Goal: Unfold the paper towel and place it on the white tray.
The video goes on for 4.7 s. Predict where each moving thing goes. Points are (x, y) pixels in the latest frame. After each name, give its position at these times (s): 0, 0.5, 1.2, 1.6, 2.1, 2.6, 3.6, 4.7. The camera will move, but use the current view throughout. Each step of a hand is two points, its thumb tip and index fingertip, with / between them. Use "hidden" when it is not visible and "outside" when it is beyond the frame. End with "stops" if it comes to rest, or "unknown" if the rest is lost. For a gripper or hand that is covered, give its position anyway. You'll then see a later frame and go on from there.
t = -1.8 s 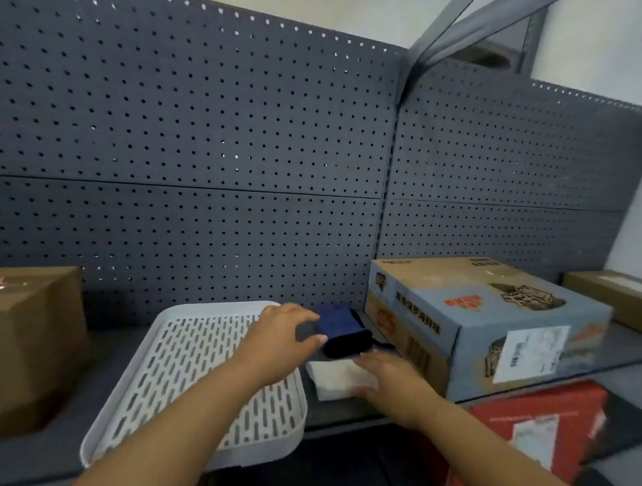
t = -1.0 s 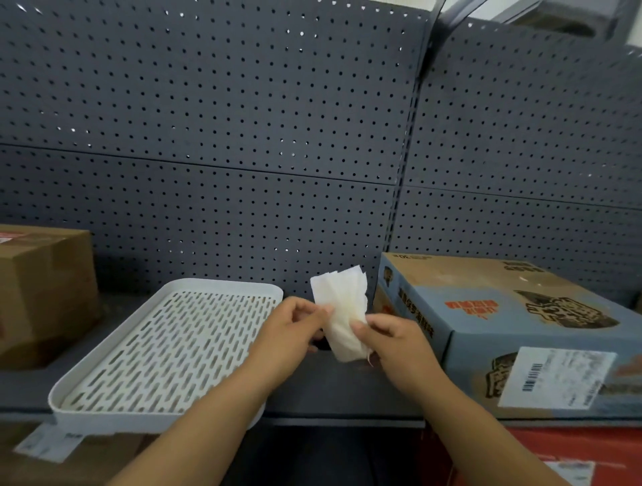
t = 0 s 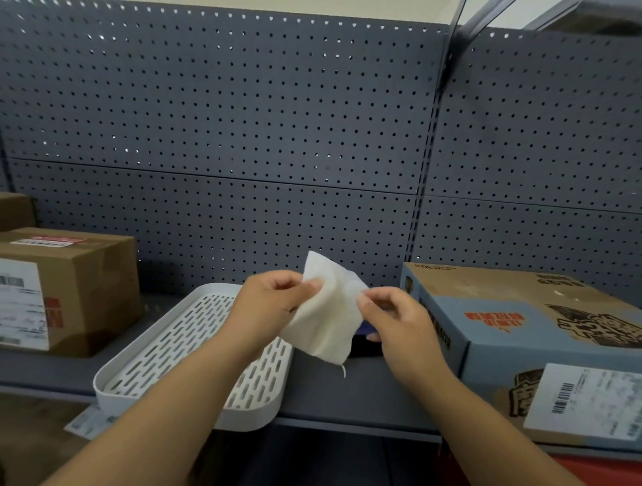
white paper towel: (327, 309) (316, 310) (294, 315) (332, 345) (324, 360) (369, 353) (302, 339) (209, 331)
left hand: (321, 279)/(312, 302) (317, 283)/(303, 291) (280, 217)/(280, 232) (289, 224)/(273, 250) (327, 274)/(316, 284) (301, 271)/(279, 279) (285, 200)/(281, 215) (123, 193)/(127, 205)
right hand: (360, 296)/(358, 294) (345, 285)/(341, 296) (350, 285)/(354, 276) (354, 265)/(356, 264) (329, 270)/(318, 279) (358, 228)/(350, 243) (343, 300)/(341, 294) (262, 221)/(268, 231)

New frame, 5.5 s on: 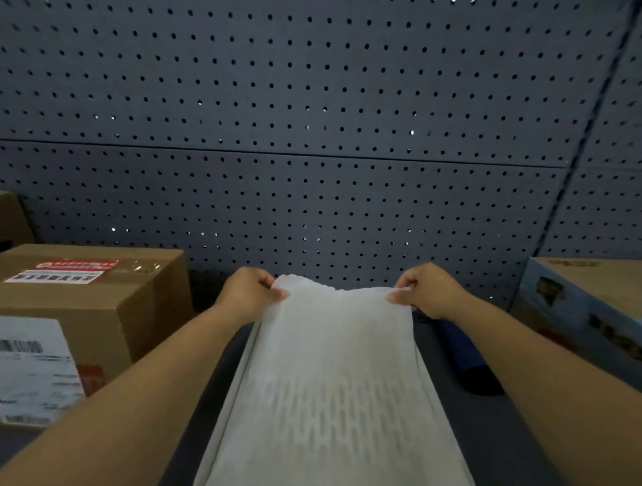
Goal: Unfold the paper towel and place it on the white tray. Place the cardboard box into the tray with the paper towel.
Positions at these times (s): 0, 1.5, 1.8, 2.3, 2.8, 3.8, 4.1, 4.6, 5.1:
white paper towel: (336, 386) (337, 390) (335, 395) (316, 419) stops
cardboard box with red and white sticker: (85, 326) (85, 326) (85, 326) (85, 326) (89, 346) (149, 310) (221, 270) (337, 296) (348, 329)
left hand: (288, 290)/(281, 297) (311, 326)/(299, 327) (314, 300)/(308, 300) (257, 258)/(246, 266) (26, 268)/outside (3, 278)/outside (86, 216)/(83, 187) (248, 223)/(285, 251) (313, 275)/(335, 281)
right hand: (386, 297)/(396, 301) (354, 322)/(365, 318) (350, 303)/(354, 294) (294, 287)/(296, 284) (149, 254)/(190, 225) (153, 241)/(189, 242) (196, 216)/(244, 206) (366, 254)/(401, 243) (380, 313)/(423, 301)

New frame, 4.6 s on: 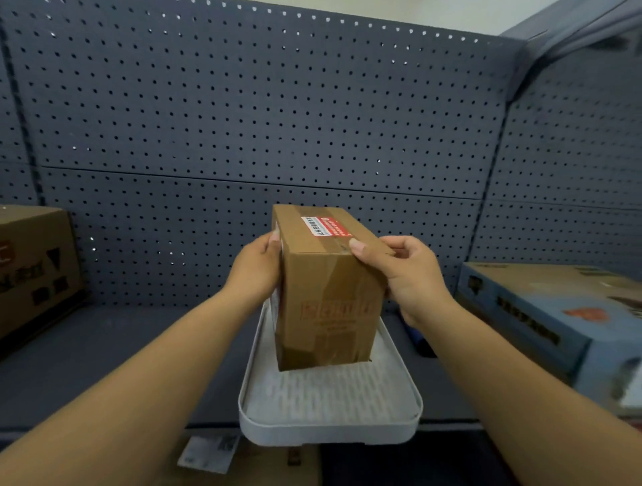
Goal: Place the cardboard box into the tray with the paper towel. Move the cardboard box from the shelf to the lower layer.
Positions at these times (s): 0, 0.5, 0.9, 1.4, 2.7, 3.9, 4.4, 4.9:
cardboard box with red and white sticker: (326, 289) (334, 316) (327, 317) (316, 309) stops
long cardboard box with black print: (35, 271) (35, 271) (35, 271) (35, 271) outside outside outside hidden
left hand: (278, 228)/(299, 247) (318, 260)/(331, 264) (301, 266)/(309, 265) (183, 258)/(189, 267) outside outside outside unknown
right hand: (352, 240)/(370, 239) (359, 276)/(384, 275) (353, 276)/(377, 273) (308, 215)/(315, 220) outside/(24, 222) outside outside unknown

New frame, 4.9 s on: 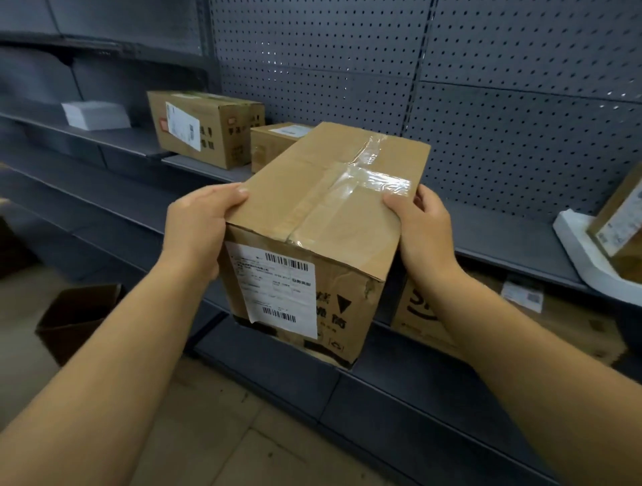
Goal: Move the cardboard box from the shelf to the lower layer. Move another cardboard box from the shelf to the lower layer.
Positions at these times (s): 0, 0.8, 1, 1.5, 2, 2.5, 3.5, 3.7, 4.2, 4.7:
long cardboard box with black print: (321, 235) (304, 328) (314, 312) (332, 279) (347, 268) stops
left hand: (244, 189)/(254, 184) (249, 286)/(255, 283) (269, 278)/(273, 275) (308, 269)/(306, 253) (335, 261)/(327, 241) (335, 269)/(338, 253) (302, 212)/(302, 212) (287, 184)/(286, 186) (263, 130)/(250, 128) (259, 126)/(262, 135)
right hand: (384, 193)/(387, 183) (348, 289)/(356, 284) (351, 279)/(363, 276) (361, 255)/(373, 256) (358, 269)/(366, 267) (356, 276)/(368, 251) (321, 203)/(323, 202) (310, 181)/(314, 182) (296, 132)/(319, 142) (297, 135)/(300, 139)

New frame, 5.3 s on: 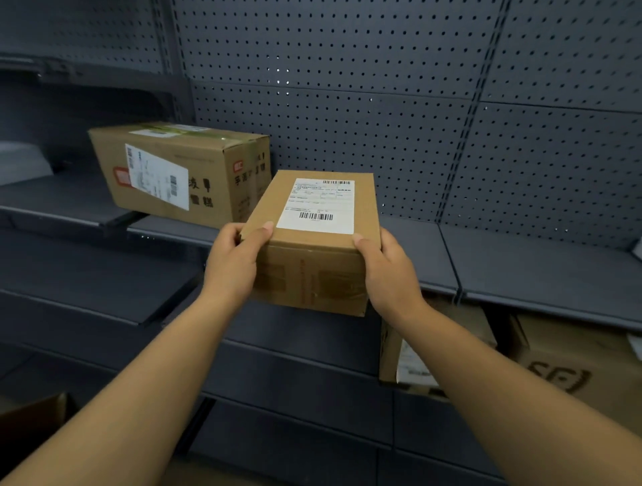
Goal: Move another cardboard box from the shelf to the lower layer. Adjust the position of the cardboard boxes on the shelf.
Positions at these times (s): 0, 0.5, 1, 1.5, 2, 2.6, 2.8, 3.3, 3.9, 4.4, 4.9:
small taped cardboard box with white label: (313, 240) (280, 345) (309, 362) (320, 342) (328, 326) (332, 323) (333, 319) (315, 304) (315, 304) hidden hidden
left hand: (265, 220)/(262, 230) (215, 355)/(206, 358) (278, 365)/(269, 334) (295, 356)/(287, 317) (301, 340)/(303, 312) (316, 325)/(319, 297) (319, 324)/(327, 302) (386, 317)/(384, 303) outside/(637, 335) outside outside
right hand: (360, 230)/(355, 219) (329, 361)/(326, 332) (341, 362)/(342, 349) (338, 346)/(342, 337) (327, 357)/(340, 324) (332, 337)/(344, 304) (338, 329)/(346, 303) (406, 315)/(407, 293) outside outside outside

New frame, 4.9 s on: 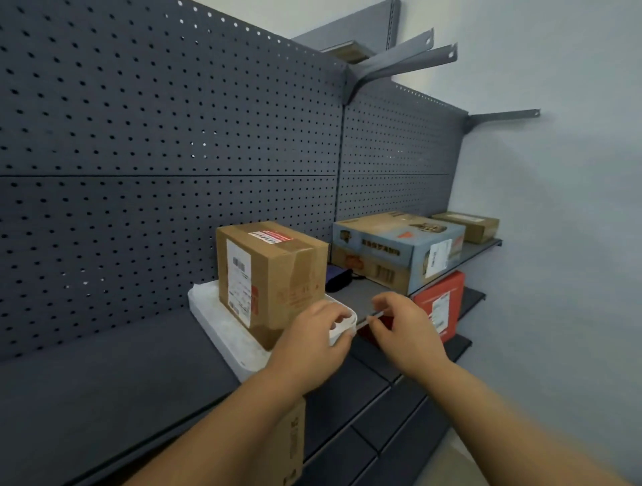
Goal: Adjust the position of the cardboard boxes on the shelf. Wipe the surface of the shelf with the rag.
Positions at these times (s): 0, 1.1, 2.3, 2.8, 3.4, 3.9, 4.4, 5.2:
blue and brown printed carton: (399, 248) (405, 245) (424, 240) (432, 240) (426, 241) stops
blue rag with black edge: (338, 278) (338, 278) (338, 278) (338, 278) (338, 278) (338, 278) (328, 276) (378, 255)
left hand: (354, 325)/(355, 310) (383, 253)/(382, 230) (421, 238)/(420, 217) (434, 236)/(434, 214) (427, 229)/(427, 218) (349, 247)/(342, 244) (321, 276)/(304, 274) (376, 248)/(371, 245)
right hand: (370, 316)/(371, 299) (415, 249)/(421, 229) (448, 230)/(445, 220) (459, 227)/(455, 217) (437, 216)/(433, 209) (381, 230)/(375, 222) (350, 252)/(345, 246) (385, 239)/(374, 255)

